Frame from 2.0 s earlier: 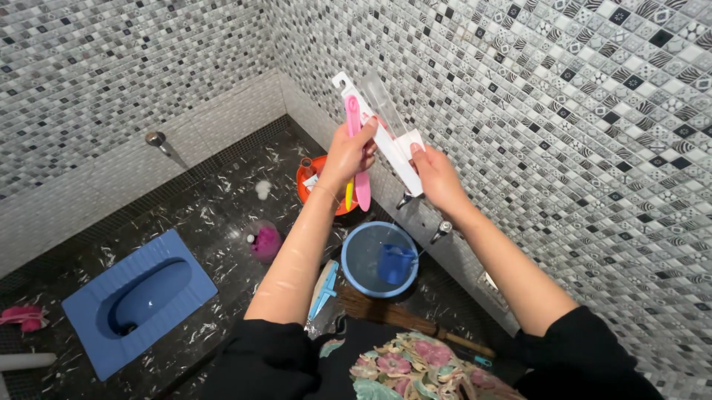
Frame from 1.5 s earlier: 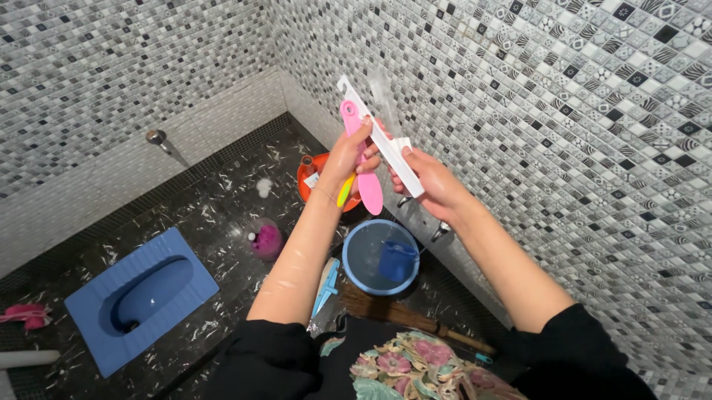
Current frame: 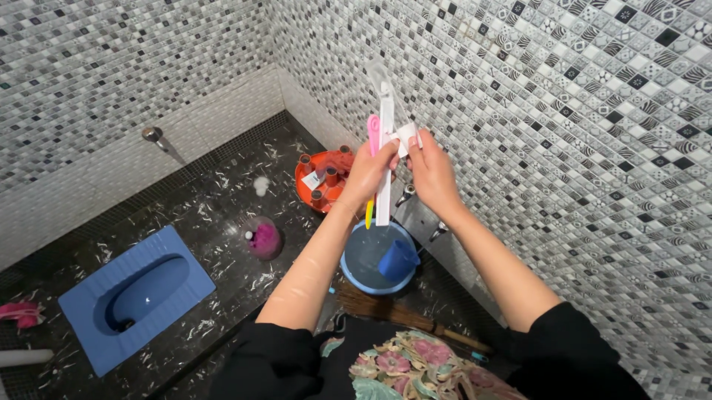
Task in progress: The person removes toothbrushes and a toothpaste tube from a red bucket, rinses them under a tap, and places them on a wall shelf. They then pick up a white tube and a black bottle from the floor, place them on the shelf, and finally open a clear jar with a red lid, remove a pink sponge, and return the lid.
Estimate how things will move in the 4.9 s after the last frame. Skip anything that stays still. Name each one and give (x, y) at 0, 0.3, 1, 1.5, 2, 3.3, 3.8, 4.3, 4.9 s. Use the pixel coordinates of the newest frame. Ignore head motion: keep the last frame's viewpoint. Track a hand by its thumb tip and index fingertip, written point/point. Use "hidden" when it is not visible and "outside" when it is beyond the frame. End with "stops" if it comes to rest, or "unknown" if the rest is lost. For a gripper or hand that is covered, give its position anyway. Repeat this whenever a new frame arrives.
bunch of pink and yellow brushes with white plastic holder: (379, 162) (379, 159) (358, 148) (362, 149) (362, 150) (359, 144) (371, 144) (358, 140) (364, 145)
clear plastic toothbrush cover: (393, 114) (397, 116) (374, 152) (378, 158) (378, 159) (377, 150) (388, 150) (378, 144) (384, 146)
small white paper label: (407, 137) (407, 137) (379, 169) (380, 173) (378, 175) (381, 163) (394, 163) (384, 162) (388, 164)
left hand: (397, 136)/(392, 156) (395, 138)/(395, 153) (377, 116)/(382, 136) (374, 112)/(386, 142) (370, 114)/(383, 145) (371, 103)/(377, 133) (387, 109)/(389, 139) (365, 105)/(375, 132) (384, 113)/(389, 132)
right hand: (412, 141)/(409, 152) (412, 135)/(401, 151) (391, 166)/(390, 182) (383, 170)/(388, 189) (384, 176)/(385, 197) (385, 170)/(389, 170) (394, 160)/(399, 169) (395, 161)/(379, 159) (386, 173)/(400, 147)

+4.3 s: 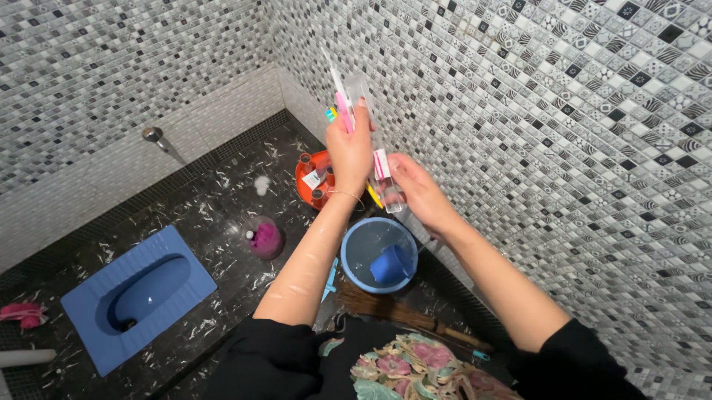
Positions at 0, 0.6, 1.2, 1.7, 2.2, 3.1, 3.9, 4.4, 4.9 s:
bunch of pink and yellow brushes with white plastic holder: (355, 141) (362, 146) (359, 146) (363, 148) (364, 151) (362, 158) (348, 153) (361, 153) (361, 154)
clear plastic toothbrush cover: (375, 144) (382, 146) (378, 155) (379, 160) (379, 170) (377, 169) (365, 155) (381, 151) (372, 143)
small white paper label: (382, 163) (386, 165) (382, 172) (383, 179) (382, 188) (374, 185) (377, 169) (389, 167) (390, 159)
left hand: (362, 106)/(372, 132) (381, 114)/(386, 132) (370, 117)/(374, 138) (375, 121)/(377, 144) (378, 126)/(379, 152) (381, 126)/(385, 158) (357, 122)/(366, 143) (377, 119)/(381, 141) (388, 134)/(385, 141)
right hand: (393, 162)/(377, 159) (384, 174)/(398, 148) (392, 167)/(386, 171) (387, 180)/(388, 193) (381, 194)/(393, 205) (374, 187)/(385, 207) (402, 162)/(407, 172) (379, 174)/(385, 162) (393, 163)/(396, 167)

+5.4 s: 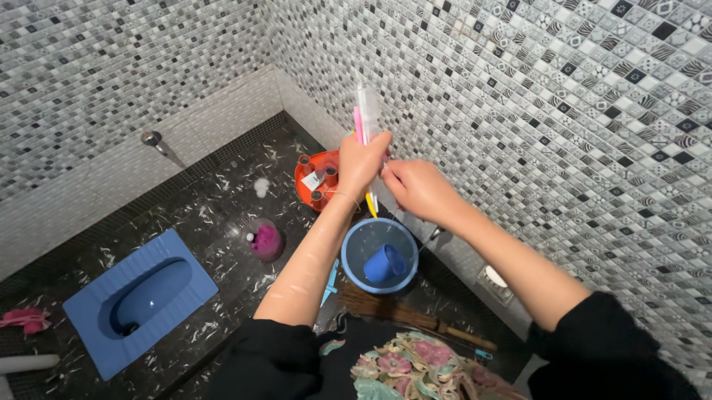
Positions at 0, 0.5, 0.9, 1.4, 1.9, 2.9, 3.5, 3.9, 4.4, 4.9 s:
bunch of pink and yellow brushes with white plastic holder: (364, 151) (370, 151) (359, 149) (347, 142) (359, 143) (342, 139) (339, 136) (351, 155) (358, 160) (354, 162)
clear plastic toothbrush cover: (377, 147) (381, 144) (372, 141) (362, 134) (375, 138) (356, 138) (355, 133) (378, 108) (382, 105) (392, 116)
small white paper label: (386, 162) (383, 159) (380, 157) (376, 153) (373, 152) (367, 149) (366, 152) (385, 136) (385, 132) (382, 144)
left hand: (390, 137)/(387, 150) (394, 138)/(388, 152) (379, 137)/(380, 148) (370, 124)/(369, 135) (382, 122)/(375, 142) (358, 122)/(360, 134) (362, 116)/(365, 133) (378, 130)/(363, 142) (389, 157)/(378, 159) (382, 172)/(375, 166)
right hand: (384, 173)/(399, 192) (379, 179)/(398, 199) (377, 172)/(394, 183) (381, 151)/(393, 155) (380, 163)/(396, 169) (368, 156)/(380, 165) (369, 164)/(382, 165) (384, 138)/(380, 157) (385, 131)/(387, 146) (382, 147)/(392, 165)

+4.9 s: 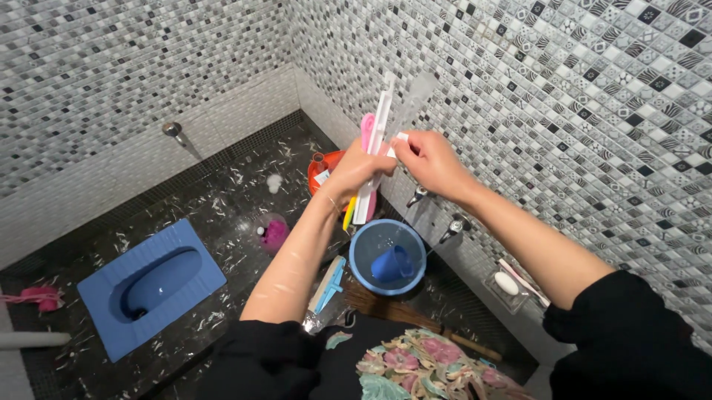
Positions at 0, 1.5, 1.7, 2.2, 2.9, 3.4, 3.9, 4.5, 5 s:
bunch of pink and yellow brushes with white plastic holder: (368, 159) (384, 148) (384, 147) (376, 155) (369, 161) (369, 161) (358, 143) (359, 140) (350, 136)
clear plastic toothbrush cover: (408, 114) (414, 109) (413, 108) (414, 118) (410, 119) (387, 115) (375, 151) (371, 140) (362, 137)
small white paper label: (397, 142) (407, 137) (404, 137) (399, 147) (396, 152) (400, 150) hidden hidden (384, 149)
left hand: (395, 170)/(389, 164) (400, 161)/(390, 153) (400, 160)/(389, 156) (399, 169)/(382, 168) (393, 174)/(380, 172) (404, 169)/(393, 163) (382, 131)/(373, 143) (381, 127)/(380, 137) (371, 120)/(375, 129)
right hand: (397, 145)/(406, 163) (407, 141)/(411, 163) (400, 150)/(416, 160) (401, 153)/(420, 161) (408, 158)/(408, 172) (402, 146)/(408, 158) (388, 159)/(401, 164) (382, 162)/(395, 164) (387, 151)/(397, 168)

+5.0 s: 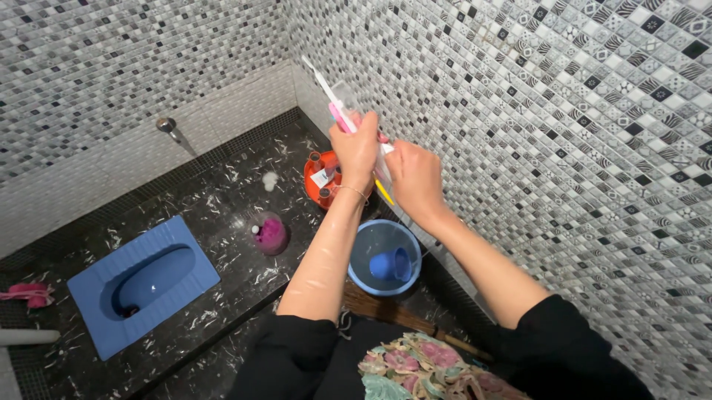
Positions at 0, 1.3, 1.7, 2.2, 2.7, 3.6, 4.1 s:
bunch of pink and yellow brushes with white plastic holder: (353, 134) (353, 134) (365, 139) (363, 136) (392, 160) (397, 219) (404, 247)
clear plastic toothbrush cover: (365, 136) (375, 142) (384, 138) (390, 155) (422, 191) (426, 263) (421, 258)
small white paper label: (386, 148) hidden (364, 232) stops
left hand: (374, 118)/(377, 127) (358, 102)/(373, 128) (381, 115)/(388, 131) (362, 99)/(376, 127) (404, 132)/(409, 150) (402, 193)/(409, 213) (410, 232)/(414, 242)
right hand: (390, 150)/(399, 168) (370, 150)/(378, 145) (400, 135)/(397, 147) (388, 179)/(401, 171) (400, 165)/(408, 146) (422, 235)/(419, 239) (428, 243)/(434, 241)

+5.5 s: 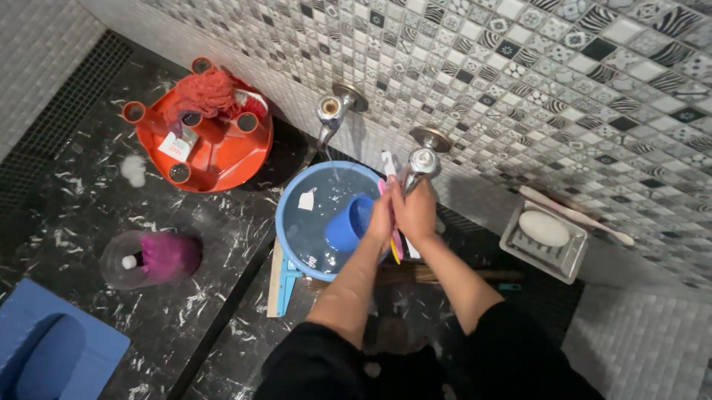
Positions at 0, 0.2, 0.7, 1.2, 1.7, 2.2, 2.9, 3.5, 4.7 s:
bunch of pink and yellow brushes with white plastic holder: (392, 207) (400, 191) (390, 182) (391, 183) (397, 177) (379, 180) (293, 199) (252, 349) (514, 306)
clear plastic toothbrush cover: (409, 217) hidden hidden hidden hidden (403, 233) (369, 200) (410, 312) (576, 324)
left hand: (393, 186)/(400, 198) (411, 177)/(416, 179) (384, 159)/(404, 172) (407, 166)/(397, 161) (402, 176)/(409, 182) (385, 167)/(394, 173) (295, 173)/(319, 189) (197, 288)/(300, 285) (588, 295)/(553, 292)
right hand: (388, 179)/(402, 180) (425, 183)/(430, 183) (403, 193)/(415, 182) (405, 195)/(416, 179) (412, 181)/(420, 187) (405, 200)/(400, 198) (365, 190)/(383, 163) (378, 258)/(381, 188) (621, 239)/(680, 184)

